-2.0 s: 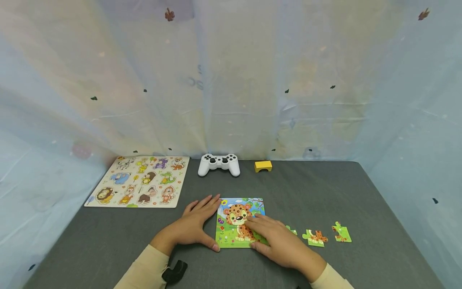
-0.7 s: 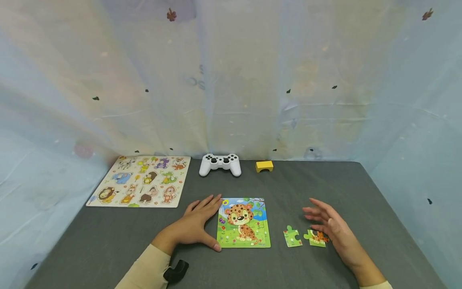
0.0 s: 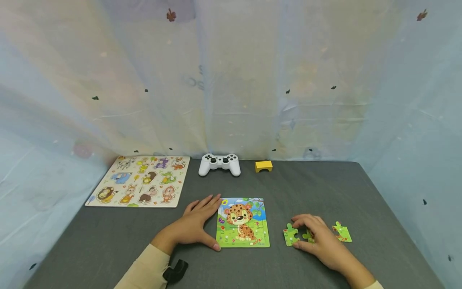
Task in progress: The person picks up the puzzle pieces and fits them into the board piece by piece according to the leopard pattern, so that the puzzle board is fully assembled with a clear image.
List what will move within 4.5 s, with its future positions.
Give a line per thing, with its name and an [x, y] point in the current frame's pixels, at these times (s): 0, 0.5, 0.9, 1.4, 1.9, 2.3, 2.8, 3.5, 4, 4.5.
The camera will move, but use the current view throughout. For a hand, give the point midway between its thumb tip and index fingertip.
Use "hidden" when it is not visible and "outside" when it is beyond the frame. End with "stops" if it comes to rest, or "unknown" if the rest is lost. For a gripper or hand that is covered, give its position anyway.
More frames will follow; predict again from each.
green grass puzzle piece: [291, 236] [286, 233] [269, 235] [245, 232] [229, 235] stops
right hand: [289, 238] [284, 228] [265, 229] [242, 227] [228, 230] [224, 232] [222, 241] [249, 226] [298, 211] [338, 204]

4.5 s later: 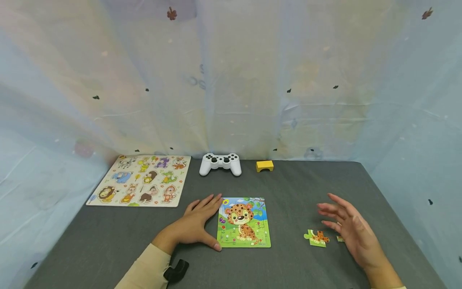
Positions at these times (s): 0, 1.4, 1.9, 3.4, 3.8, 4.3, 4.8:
leopard body puzzle piece: [317, 238] [316, 233] [297, 231] [245, 233] stops
right hand: [340, 205] [307, 228] [293, 228] [243, 229] [241, 236] [236, 252] [260, 234]

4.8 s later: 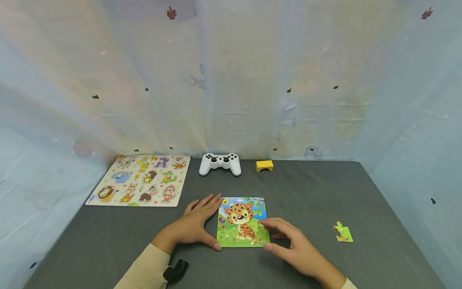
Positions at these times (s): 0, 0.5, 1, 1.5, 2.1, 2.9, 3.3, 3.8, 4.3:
green puzzle piece with orange tail: [344, 233] [344, 233] [344, 233] [342, 232] [344, 231] [310, 238] [284, 232] [260, 232] [259, 236]
right hand: [260, 234] [321, 212] [366, 205] [340, 219] [336, 231] [306, 232] [282, 229] [259, 229] [254, 238]

